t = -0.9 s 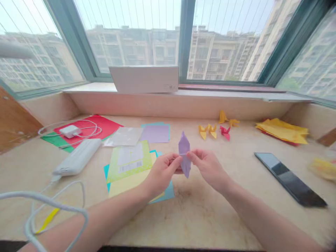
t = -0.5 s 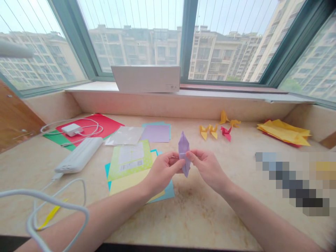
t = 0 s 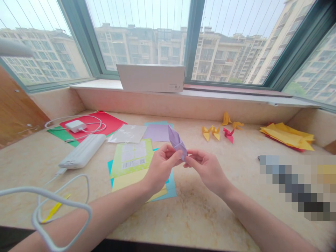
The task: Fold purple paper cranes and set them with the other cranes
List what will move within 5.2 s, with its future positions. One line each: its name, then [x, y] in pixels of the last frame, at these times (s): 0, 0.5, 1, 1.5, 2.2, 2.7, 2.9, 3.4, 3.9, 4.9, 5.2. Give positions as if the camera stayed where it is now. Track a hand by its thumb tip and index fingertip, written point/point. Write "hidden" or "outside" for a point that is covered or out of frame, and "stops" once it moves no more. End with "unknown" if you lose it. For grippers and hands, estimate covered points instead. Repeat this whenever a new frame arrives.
purple origami crane: [178, 145] [174, 147] [180, 148] [189, 160] [187, 154] [186, 148] [185, 149] [187, 158] [189, 160] [186, 158] [182, 151]
left hand: [184, 152]/[179, 156] [183, 149]/[180, 150] [187, 157]/[186, 156] [186, 159]/[187, 159] [189, 167]/[188, 154] [186, 156]/[181, 142] [188, 157]/[186, 150] [187, 157]/[187, 158] [192, 164]/[183, 172] [187, 155]/[187, 165] [183, 150]/[176, 151]
right hand: [184, 159]/[183, 154] [186, 164]/[184, 160] [187, 158]/[188, 150] [191, 159]/[188, 158] [192, 161]/[192, 166] [187, 157]/[191, 149] [186, 157]/[188, 152] [187, 155]/[187, 159] [188, 156]/[190, 162] [193, 149]/[189, 156] [185, 159]/[184, 149]

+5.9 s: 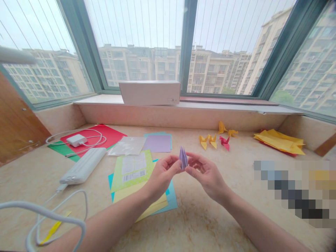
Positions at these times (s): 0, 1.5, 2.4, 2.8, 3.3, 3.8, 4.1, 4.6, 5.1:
purple origami crane: [183, 158] [184, 159] [184, 172] [186, 165] [186, 160] [186, 161] [187, 162] [188, 167] [189, 162]
left hand: [184, 161]/[185, 162] [186, 165]/[185, 160] [186, 165]/[184, 168] [189, 168]/[190, 166] [188, 166]/[188, 159] [189, 169]/[186, 155] [188, 167]/[186, 166] [186, 167]/[188, 171] [186, 166]/[188, 163]
right hand: [186, 169]/[184, 156] [189, 166]/[189, 162] [186, 168]/[186, 170] [189, 162]/[188, 163] [189, 164]/[190, 155] [187, 168]/[186, 163] [191, 169]/[187, 167] [194, 171]/[187, 173] [191, 163]/[188, 161]

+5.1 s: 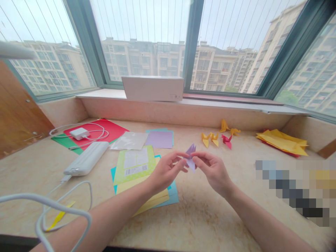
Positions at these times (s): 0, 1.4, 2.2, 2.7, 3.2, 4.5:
purple origami crane: [191, 157] [188, 162] [190, 161] [189, 160] [190, 160] [186, 164]
left hand: [188, 161]/[191, 159] [191, 162]/[185, 166] [190, 160]/[189, 164] [188, 159]/[188, 162] [189, 160]/[187, 158] [185, 154]/[185, 150]
right hand: [193, 158]/[190, 156] [192, 166]/[188, 162] [193, 164]/[188, 162] [195, 169]/[184, 166] [193, 162]/[198, 154] [195, 167]/[185, 166]

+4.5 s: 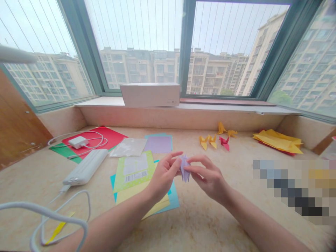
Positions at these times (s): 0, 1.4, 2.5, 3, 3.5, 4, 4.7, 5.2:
left hand: [183, 158]/[184, 154] [189, 164]/[188, 162] [186, 165]/[190, 169] [188, 165]/[189, 170] [189, 168]/[189, 172] [188, 167]/[189, 170] [193, 172]/[191, 168] [189, 164]/[192, 163]
right hand: [194, 171]/[184, 170] [191, 163]/[189, 161] [188, 167]/[185, 167] [189, 167]/[185, 168] [189, 165]/[185, 170] [189, 167]/[186, 168] [188, 166]/[186, 162] [191, 166]/[186, 162]

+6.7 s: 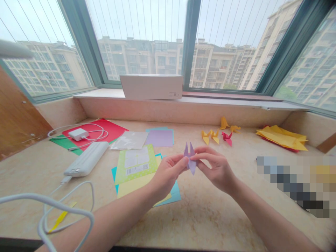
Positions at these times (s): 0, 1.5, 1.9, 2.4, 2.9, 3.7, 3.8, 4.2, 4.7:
purple origami crane: [191, 159] [188, 158] [190, 162] [190, 165] [192, 170] [195, 166] [195, 167] [195, 169] [195, 170]
left hand: [190, 157]/[198, 160] [194, 161]/[195, 160] [192, 163]/[198, 162] [192, 163]/[192, 150] [195, 167]/[196, 156] [194, 164]/[192, 168] [193, 163]/[192, 167] [190, 164]/[192, 169] [190, 164]/[191, 169]
right hand: [197, 161]/[190, 161] [193, 161]/[193, 151] [196, 156]/[193, 150] [195, 157]/[194, 153] [193, 162]/[191, 154] [193, 161]/[193, 155] stops

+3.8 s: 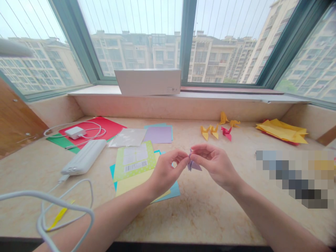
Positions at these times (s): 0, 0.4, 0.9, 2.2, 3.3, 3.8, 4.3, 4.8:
purple origami crane: [193, 162] [193, 165] [193, 166] [191, 165] [192, 164] [190, 157] stops
left hand: [191, 159]/[190, 162] [189, 160]/[190, 165] [188, 160]/[190, 165] [188, 158]/[190, 159] [189, 158]/[190, 161] [192, 157]/[197, 157] [191, 156]/[192, 158] [192, 162]/[192, 160]
right hand: [191, 157]/[191, 151] [190, 158]/[191, 153] [191, 159]/[191, 153] [190, 160]/[190, 154] [190, 159]/[192, 155] [197, 152]/[194, 146] [198, 153]/[194, 150] [198, 158]/[195, 159]

